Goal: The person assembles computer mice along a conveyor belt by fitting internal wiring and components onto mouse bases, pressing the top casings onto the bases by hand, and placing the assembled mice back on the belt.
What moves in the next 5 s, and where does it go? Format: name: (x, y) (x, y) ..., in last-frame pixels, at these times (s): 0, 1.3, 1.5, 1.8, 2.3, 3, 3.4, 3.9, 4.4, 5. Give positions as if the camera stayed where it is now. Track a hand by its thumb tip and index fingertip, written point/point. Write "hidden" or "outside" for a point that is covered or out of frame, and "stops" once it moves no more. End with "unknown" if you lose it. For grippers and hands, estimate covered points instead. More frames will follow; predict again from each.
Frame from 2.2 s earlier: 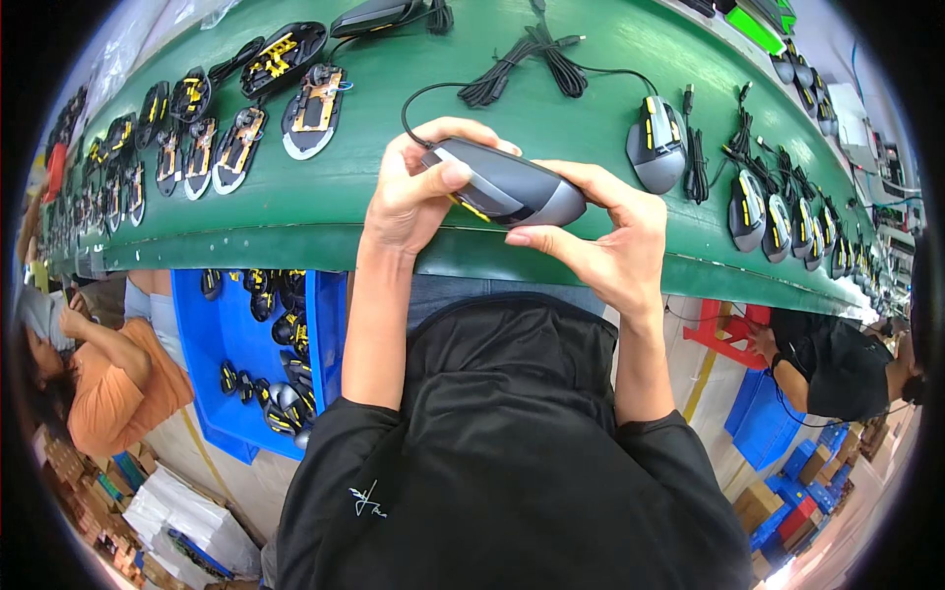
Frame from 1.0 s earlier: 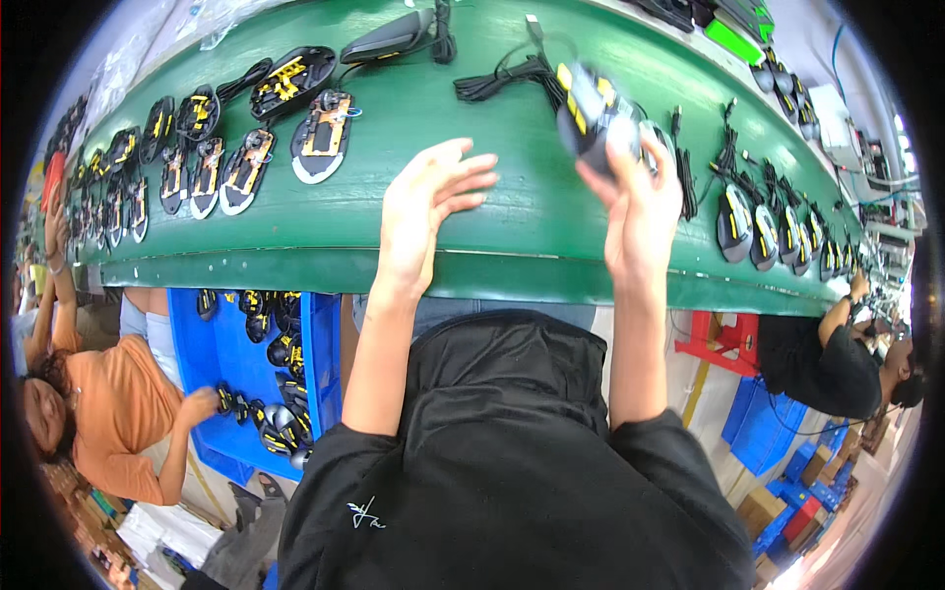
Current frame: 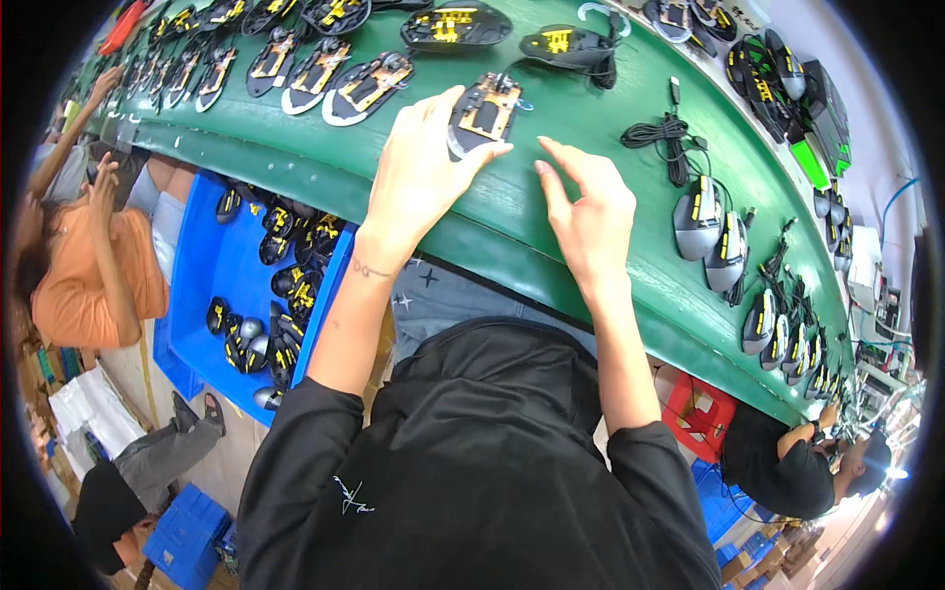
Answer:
left hand: (491, 143)/(461, 92) (322, 145)/(337, 104) (328, 139)/(343, 106) (301, 140)/(305, 97) (288, 134)/(304, 95) (292, 133)/(309, 105) (272, 146)/(274, 113) (268, 157)/(273, 141) (269, 143)/(276, 127) (263, 143)/(272, 127)
right hand: (544, 173)/(550, 140) (369, 159)/(355, 124) (370, 152)/(355, 124) (355, 141)/(357, 127) (327, 133)/(335, 122) (377, 163)/(363, 131) (427, 18)/(434, 16) outside outside (672, 49)/(681, 42)

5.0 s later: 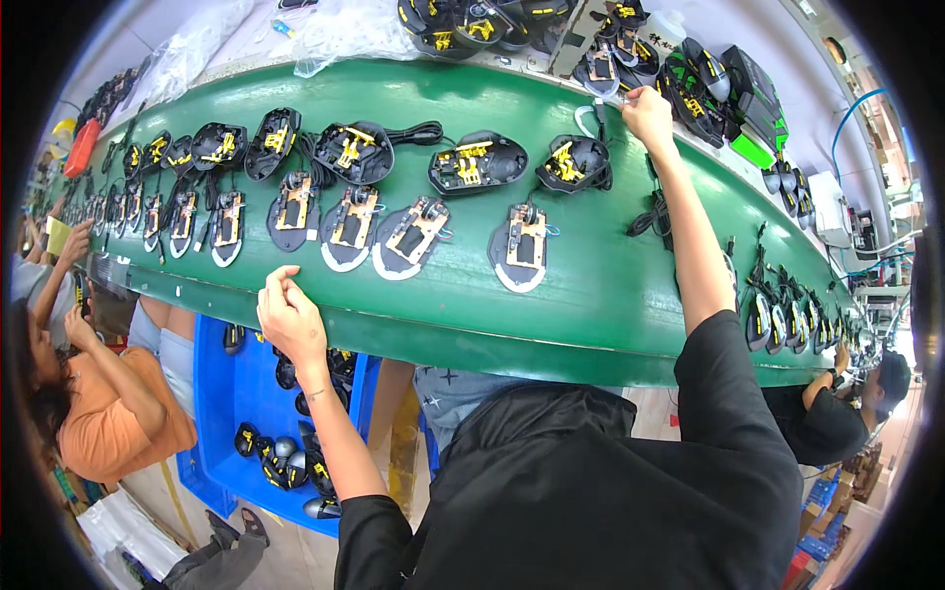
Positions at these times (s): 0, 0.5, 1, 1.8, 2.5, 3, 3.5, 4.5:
mouse base with circuit board: (520, 246) (520, 246) (520, 246) (520, 246) (520, 246) (520, 246) (520, 246) (561, 273)
gray and black mouse top casing: (573, 162) (573, 162) (573, 162) (573, 162) (573, 162) (573, 162) (573, 162) (638, 257)
curved white plastic strip: (583, 115) (571, 117) (451, 79) (277, 259) (295, 253) (302, 248) (300, 240) (297, 250)
left hand: (288, 287)/(293, 269) (286, 284)/(292, 268) (287, 281)/(295, 271) (281, 254)/(264, 231) (282, 266)/(291, 239) (284, 267)/(295, 232) (280, 262)/(296, 232) (577, 270)/(554, 249)
right hand: (628, 105)/(634, 95) (578, 121)/(584, 112) (480, 79)/(484, 65) (322, 244)/(315, 240) (338, 242)/(322, 234) (339, 255)/(319, 233) (332, 266)/(317, 248) (651, 234)/(648, 224)

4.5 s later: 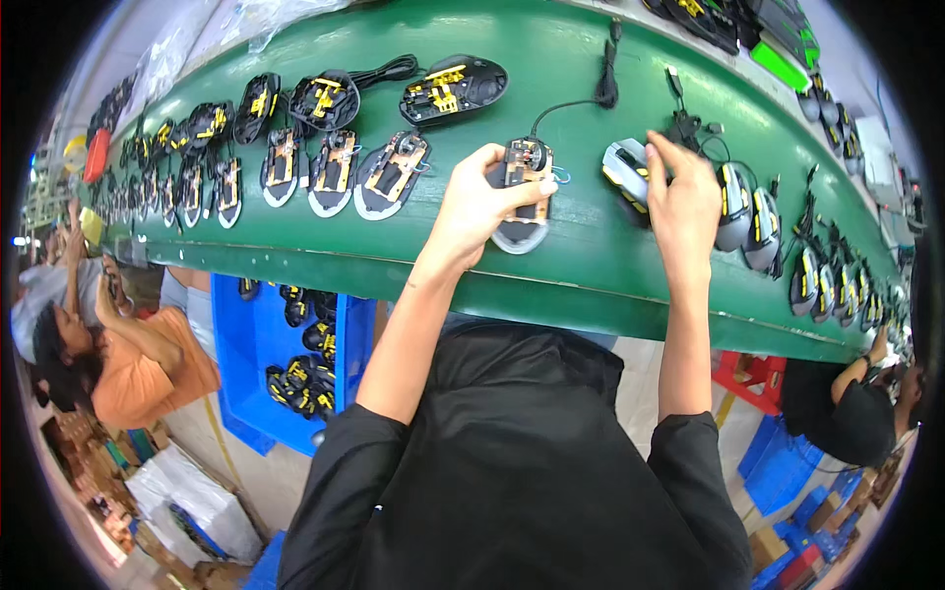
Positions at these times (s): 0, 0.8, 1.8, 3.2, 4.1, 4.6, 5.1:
mouse base with circuit board: (521, 195) (496, 210) (473, 216) (495, 209) (490, 215) (480, 226) (509, 180)
gray and black mouse top casing: (632, 177) (639, 185) (485, 195) (513, 196) (501, 204) (491, 219) (516, 171)
left hand: (554, 192)/(531, 170) (472, 168)/(511, 155) (488, 179)/(493, 152) (477, 173)/(512, 144) (497, 198)/(505, 170) (494, 220)/(504, 193) (428, 175)/(480, 157)
right hand: (651, 151)/(651, 140) (518, 234)/(505, 207) (475, 230)/(503, 153) (501, 223)/(558, 143) (530, 202)/(552, 164) (518, 233)/(532, 191) (534, 221)/(554, 197)

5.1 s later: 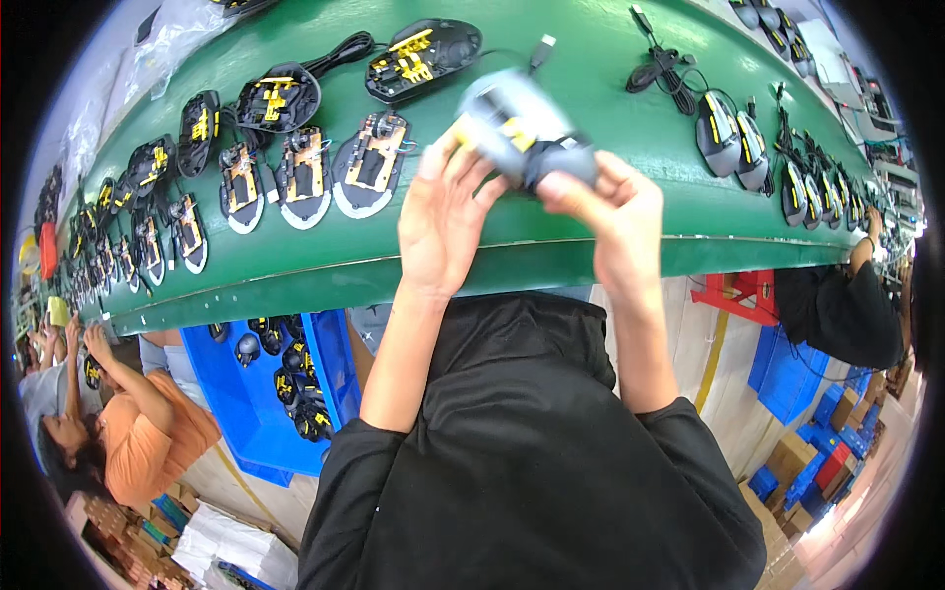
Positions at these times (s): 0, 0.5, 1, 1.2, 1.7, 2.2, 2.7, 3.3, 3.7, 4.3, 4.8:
mouse base with circuit board: (524, 140) (645, 134) outside (648, 36) hidden hidden hidden hidden hidden hidden hidden
gray and black mouse top casing: (524, 130) (644, 124) outside (650, 29) (615, 132) stops
mouse base with circuit board: (371, 162) (382, 145) (386, 154) (378, 168) (416, 188) (402, 200) (394, 195) (382, 191) (367, 207) (392, 194) (414, 207)
gray and black mouse top casing: (422, 59) (422, 59) (422, 59) (422, 59) (422, 59) (422, 59) (422, 59) (475, 94) (371, 188) (388, 205) (401, 219)
left hand: (424, 151)/(471, 123) (395, 164)/(351, 127) (403, 157)/(354, 128) (410, 162)/(354, 134) (420, 157)/(424, 134) (354, 170)/(394, 133) (357, 170)/(379, 131) (334, 165)/(369, 128) (331, 177)/(350, 128) (374, 185)/(383, 156) (367, 190)/(384, 162)
right hand: (552, 180)/(563, 153) (649, 146)/(679, 149) outside/(704, 3) (657, 53)/(697, 45) (495, 76)/(468, 24) (546, 54)/(571, 39) (413, 206)/(381, 171) (471, 102)/(493, 46) (377, 223)/(376, 145) (421, 234)/(426, 169) (433, 264)/(450, 201)

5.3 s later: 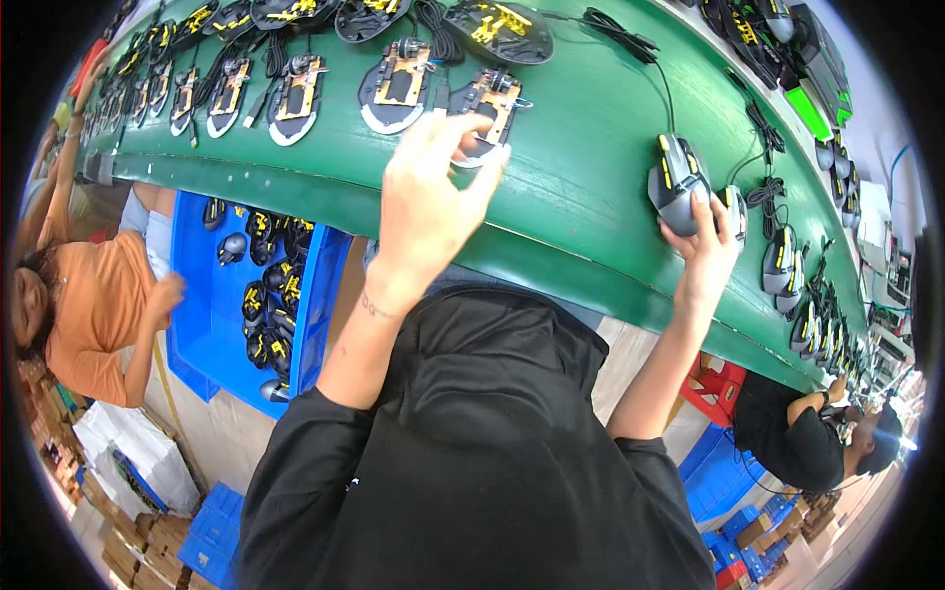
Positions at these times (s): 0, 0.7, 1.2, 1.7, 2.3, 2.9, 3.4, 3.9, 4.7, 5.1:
gray and black mouse top casing: (679, 184) (698, 170) stops
mouse base with circuit board: (484, 115) (504, 117) (486, 175) (487, 170) (496, 169) (472, 166) (468, 161) (476, 163) (636, 113) hidden
gray and black mouse top casing: (499, 29) (499, 29) (499, 29) (499, 29) outside (594, 142) (475, 145) (469, 150) (637, 102) (620, 143)
curved white plastic strip: (384, 128) (384, 128) (384, 128) (384, 128) (384, 128) (384, 128) (384, 128) (384, 128) (384, 128) (415, 128)
left hand: (507, 162)/(490, 126) (526, 117)/(481, 95) (461, 122)/(511, 118) (452, 126)/(491, 107) (505, 140)/(511, 120) (470, 137)/(484, 114) (442, 122)/(477, 109) (442, 119)/(476, 106) (519, 153)/(505, 104) (422, 92)/(369, 67)
right hand: (703, 193)/(703, 192) (619, 79)/(653, 69) (544, 63)/(566, 69) (502, 177)/(510, 147) (496, 39)/outside (597, 142)/(635, 109) (460, 166)/(511, 96) (475, 179)/(533, 116) (669, 111)/(658, 110) (579, 139)/(610, 113)

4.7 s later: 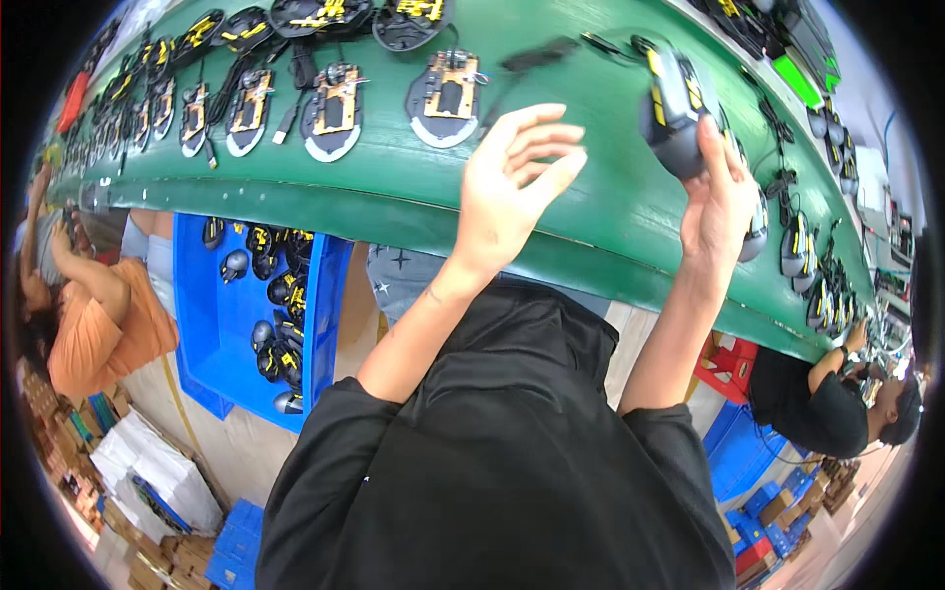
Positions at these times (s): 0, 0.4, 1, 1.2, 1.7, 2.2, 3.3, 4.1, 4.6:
gray and black mouse top casing: (679, 112) (668, 152) stops
mouse base with circuit board: (446, 97) (449, 96) (445, 142) (442, 146) (430, 145) (423, 155) (413, 143) (388, 152) (390, 146)
gray and black mouse top casing: (412, 21) (412, 21) (412, 21) (412, 21) (412, 21) (412, 21) (534, 137) (387, 132) (378, 133)
curved white plastic strip: (437, 140) (463, 136) (446, 197) (442, 202) (431, 202) (429, 209) (413, 199) hidden hidden
left hand: (582, 164)/(560, 114) (463, 98)/(404, 71) (464, 117)/(450, 93) (421, 105)/(452, 93) (396, 109)/(437, 92) (415, 111)/(448, 96) (427, 122)/(426, 88) (373, 110)/(408, 79) (376, 105)/(392, 90)
right hand: (709, 122)/(692, 116) (624, 145)/(652, 121) (487, 115)/(493, 104) (489, 121)/(494, 100) (484, 118)/(481, 101) (461, 175)/(437, 159) (551, 163)/(554, 112) (401, 170)/(414, 107) (422, 164)/(455, 119)

